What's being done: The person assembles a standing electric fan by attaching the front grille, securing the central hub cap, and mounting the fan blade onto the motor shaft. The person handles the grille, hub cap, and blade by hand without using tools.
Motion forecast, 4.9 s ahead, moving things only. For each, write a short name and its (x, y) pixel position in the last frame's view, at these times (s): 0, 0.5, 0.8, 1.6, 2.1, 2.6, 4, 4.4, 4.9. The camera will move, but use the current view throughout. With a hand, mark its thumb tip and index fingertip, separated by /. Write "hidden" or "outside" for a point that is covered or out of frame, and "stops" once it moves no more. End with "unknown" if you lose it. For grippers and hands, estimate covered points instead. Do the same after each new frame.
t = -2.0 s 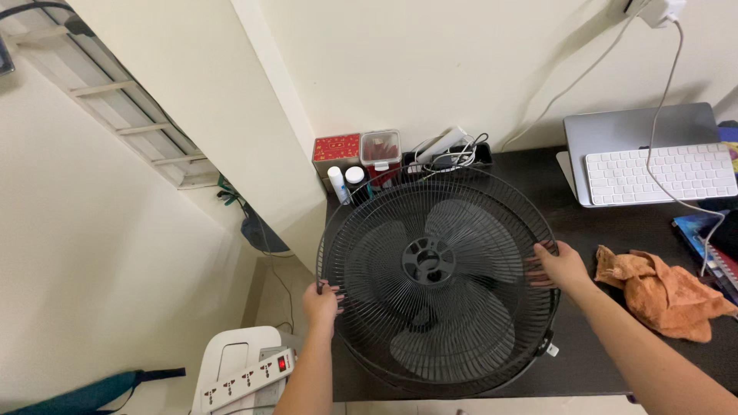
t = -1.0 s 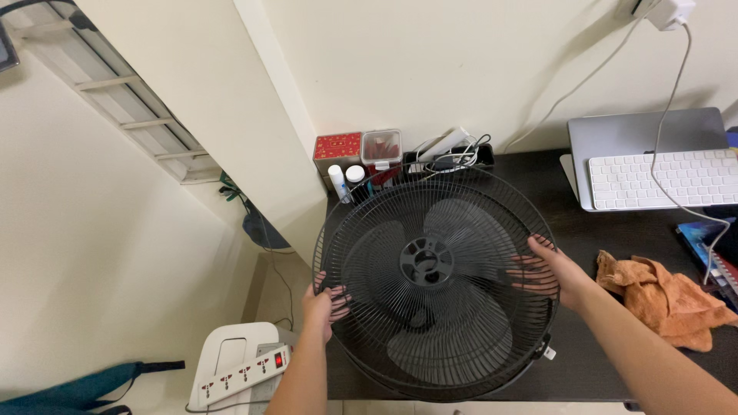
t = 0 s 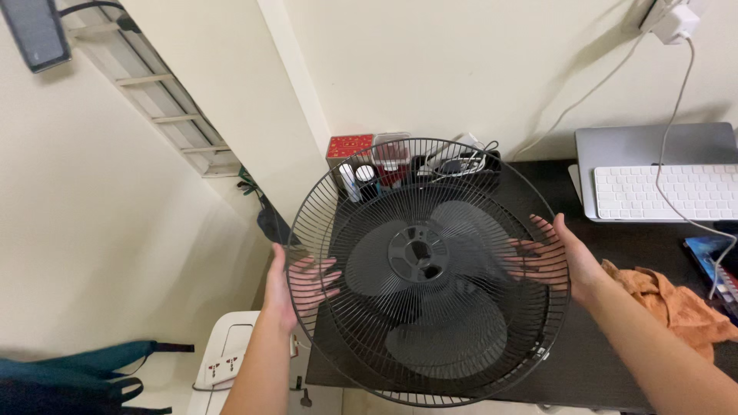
black wire fan grille: (421, 257) (407, 257) (393, 264) (347, 322) (295, 390) outside outside outside outside
left hand: (271, 243)/(310, 258) (256, 256)/(295, 255) (235, 274)/(278, 267) (159, 362)/(217, 339) outside/(149, 409) outside outside outside unknown
right hand: (562, 213)/(530, 222) (550, 207)/(514, 213) (534, 202)/(499, 210) (502, 237)/(464, 245) (470, 293)/(428, 290) (471, 332)/(424, 322) (446, 271)/(397, 283) (396, 306)/(355, 325) (305, 406)/outside

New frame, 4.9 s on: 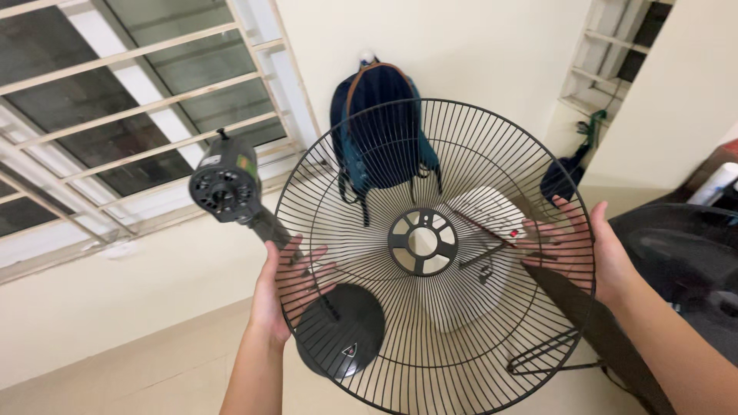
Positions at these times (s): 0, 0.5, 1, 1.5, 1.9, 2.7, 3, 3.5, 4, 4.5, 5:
black wire fan grille: (424, 243) (335, 241) (254, 241) (233, 229) (241, 213) (242, 202) (236, 202) (230, 206) (229, 219) stops
left hand: (264, 242)/(303, 235) (165, 253)/(215, 241) (76, 266)/(131, 247) (71, 260)/(105, 247) (89, 254)/(112, 243) (115, 261)/(119, 252) (102, 262)/(116, 255) (96, 257)/(110, 251) (93, 275)/(103, 265) (97, 279)/(103, 269) (105, 274)/(107, 268)
right hand: (603, 201)/(549, 201) (494, 193)/(458, 194) (399, 190)/(375, 197) (364, 179)/(350, 182) (363, 165)/(353, 166) (351, 150)/(340, 151) (346, 152)/(337, 152) (347, 163)/(339, 160) (355, 180)/(348, 173) (350, 185)/(345, 178) (350, 182)/(342, 177)

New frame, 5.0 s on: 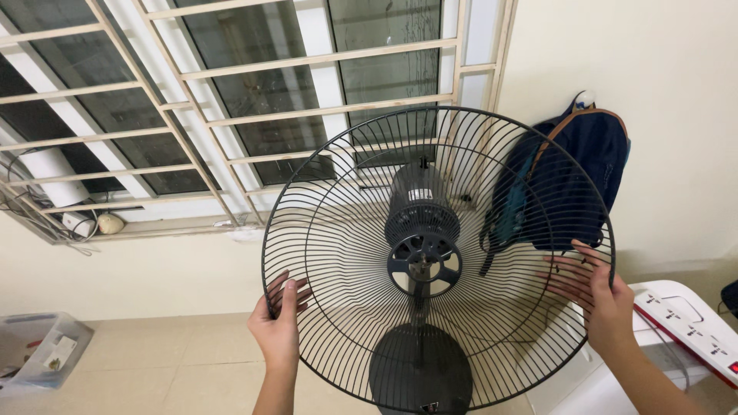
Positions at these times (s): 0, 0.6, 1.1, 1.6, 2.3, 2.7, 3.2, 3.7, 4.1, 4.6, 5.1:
black wire fan grille: (427, 263) (423, 251) (422, 247) (422, 247) (421, 242) (420, 243) (419, 243) (418, 243) (418, 247) (418, 246) (425, 244)
left hand: (291, 285)/(288, 275) (294, 269)/(295, 263) (292, 264)/(296, 262) (291, 264)/(295, 263) (292, 259)/(297, 258) (294, 259)/(297, 258) (300, 264)/(303, 267) (300, 263)/(303, 265) (306, 270)/(314, 275) (311, 272)/(317, 277) (305, 262)/(308, 257)
right hand: (605, 262)/(575, 245) (589, 250)/(564, 236) (586, 252)/(564, 239) (593, 249)/(572, 236) (589, 244)/(565, 229) (586, 239)/(562, 226) (587, 229)/(565, 214) (586, 231)/(560, 220) (584, 230)/(566, 220) (583, 217)/(560, 212) (595, 237)/(565, 236)

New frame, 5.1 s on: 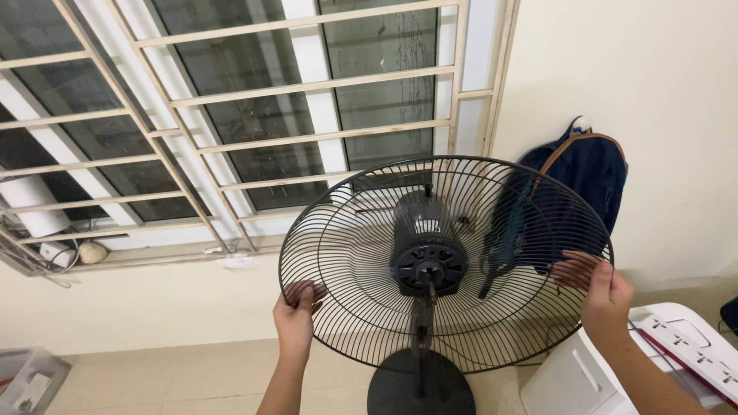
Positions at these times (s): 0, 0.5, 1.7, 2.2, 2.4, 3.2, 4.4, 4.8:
left hand: (308, 289)/(310, 284) (308, 292)/(307, 285) (310, 269)/(312, 263) (301, 269)/(306, 261) (294, 265)/(298, 260) (301, 271)/(305, 265) (300, 259)/(304, 255) (299, 253)/(302, 250)
right hand: (602, 262)/(570, 259) (589, 265)/(572, 262) (583, 275)/(563, 271) (585, 269)/(560, 269) (581, 263)/(560, 264) (583, 257)/(562, 256) (576, 252)/(557, 253) (552, 244)/(548, 234)

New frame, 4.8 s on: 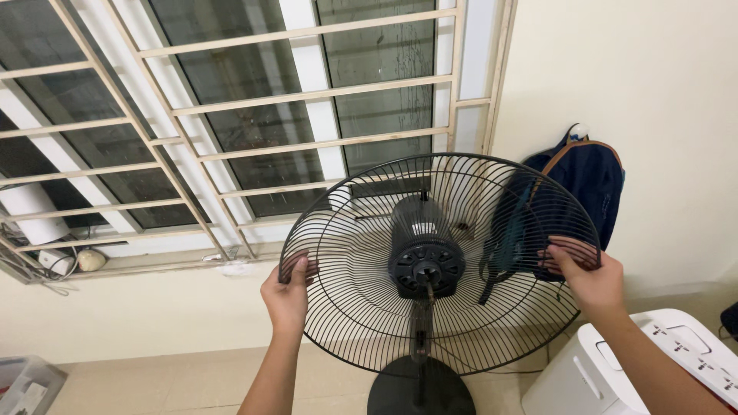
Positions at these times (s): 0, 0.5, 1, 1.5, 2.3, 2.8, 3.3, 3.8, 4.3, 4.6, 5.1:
left hand: (302, 260)/(305, 256) (309, 260)/(308, 255) (385, 284)/(377, 286) (424, 255)/(450, 287) (429, 265)/(440, 291) (431, 265)/(443, 293) (434, 267)/(444, 296) (431, 266)/(441, 294) (433, 264)/(452, 299) (415, 266)/(417, 301) (422, 261)/(413, 287)
right hand: (556, 250)/(552, 240) (559, 246)/(556, 240) (560, 245)/(558, 240) (561, 246)/(558, 241) (561, 245)/(559, 239) (549, 287)/(575, 275) (460, 267)/(443, 307) (446, 263)/(444, 295) (448, 265)/(434, 297) (442, 270)/(428, 293) (439, 266)/(432, 281)

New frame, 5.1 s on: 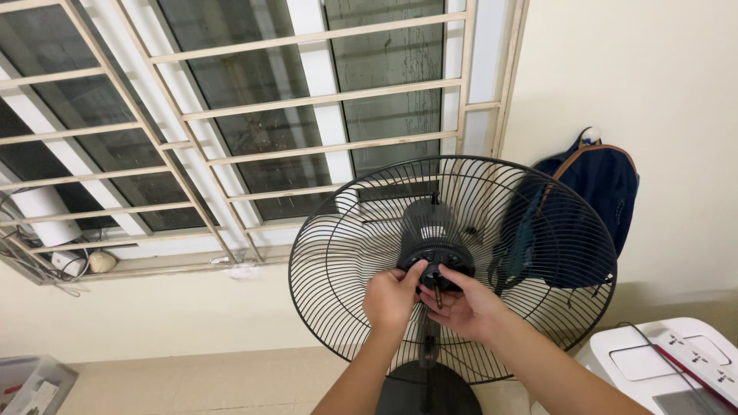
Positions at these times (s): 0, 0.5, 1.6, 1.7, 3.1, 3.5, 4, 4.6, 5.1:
black wire fan grille: (438, 269) (441, 274) (430, 277) (429, 278) (448, 280) (449, 278) (447, 280) (443, 273) (441, 261)
black pedestal fan stand with motor: (429, 332) (429, 332) (429, 332) (429, 332) (429, 332) (429, 332) (429, 332) (443, 309) (437, 304)
left hand: (425, 262)/(416, 289) (425, 272)/(413, 292) (369, 308)/(380, 324) (361, 313)/(368, 325) (481, 345)/(444, 278) (465, 320)/(457, 266) (451, 299)/(452, 263) (452, 293)/(447, 260) (449, 283)/(441, 242)
right hand: (443, 268)/(435, 282) (450, 273)/(431, 301) (450, 275)/(454, 272) (459, 273)/(461, 262) (505, 221)/(476, 244) (490, 220)/(468, 246) (458, 211)/(444, 242) (433, 205)/(422, 226) (437, 206)/(422, 234)

